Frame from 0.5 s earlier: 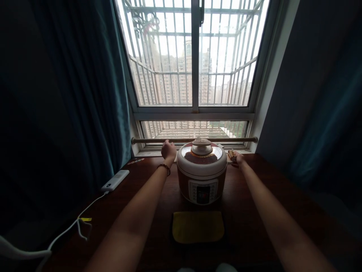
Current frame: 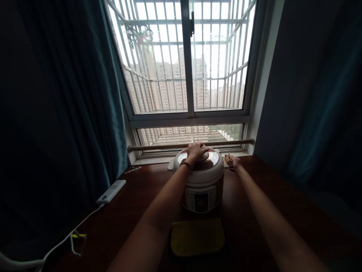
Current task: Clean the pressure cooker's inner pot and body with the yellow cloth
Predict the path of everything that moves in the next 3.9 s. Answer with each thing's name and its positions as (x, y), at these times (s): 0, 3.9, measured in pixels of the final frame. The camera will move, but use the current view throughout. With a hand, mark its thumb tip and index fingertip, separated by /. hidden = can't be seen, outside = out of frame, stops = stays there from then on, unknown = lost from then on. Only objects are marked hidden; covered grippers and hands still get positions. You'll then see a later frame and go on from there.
round pressure cooker lid: (199, 161) (133, 223)
left hand: (210, 149)/(204, 147) (116, 251)/(119, 245)
right hand: (231, 155)/(228, 159) (160, 229)/(161, 225)

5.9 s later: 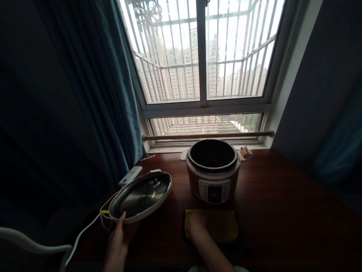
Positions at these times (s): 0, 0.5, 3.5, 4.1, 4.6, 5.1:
inner pot with black lining: (213, 155) (213, 155) (213, 148) (212, 132) (226, 217) (228, 231)
yellow cloth: (213, 226) hidden (237, 143) (245, 120) (279, 206) (264, 221)
left hand: (130, 214)/(131, 212) (125, 224)/(135, 220) (193, 144)/(190, 149) (181, 123)/(177, 131) (176, 204)/(173, 213) (191, 225)/(189, 232)

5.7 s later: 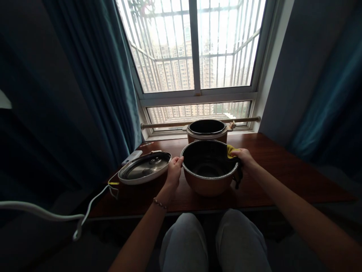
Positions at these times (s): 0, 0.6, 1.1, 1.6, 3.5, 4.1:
inner pot with black lining: (209, 166) (213, 175) (214, 177) stops
yellow cloth: (232, 154) (236, 161) (236, 164) (235, 166) hidden (216, 157)
left hand: (184, 157)/(183, 162) (187, 169)/(187, 176) (189, 172)/(188, 178) (188, 174)/(187, 182) (204, 197)/(209, 196) (205, 196)/(209, 196)
right hand: (231, 154)/(233, 154) (234, 163)/(236, 162) (234, 166)/(236, 165) (235, 168)/(236, 167) unknown

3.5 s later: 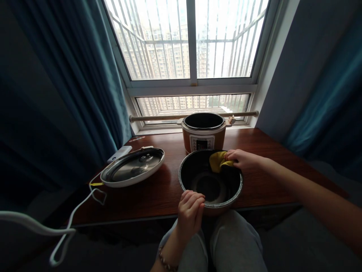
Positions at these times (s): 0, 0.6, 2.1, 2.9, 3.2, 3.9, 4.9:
yellow cloth: hidden (215, 156) (217, 203) (188, 177) (192, 167) (198, 164) (214, 213)
left hand: (201, 204)/(208, 203) (202, 204)/(207, 203) (218, 213)/(214, 206) (185, 166)/(182, 168) (189, 164)/(190, 158) (197, 155)/(198, 152) (216, 214)/(215, 208)

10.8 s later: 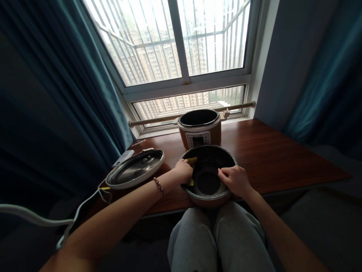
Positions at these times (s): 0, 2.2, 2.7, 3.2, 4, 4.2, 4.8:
yellow cloth: hidden hidden hidden (206, 189) (194, 185) (201, 193) (211, 193)

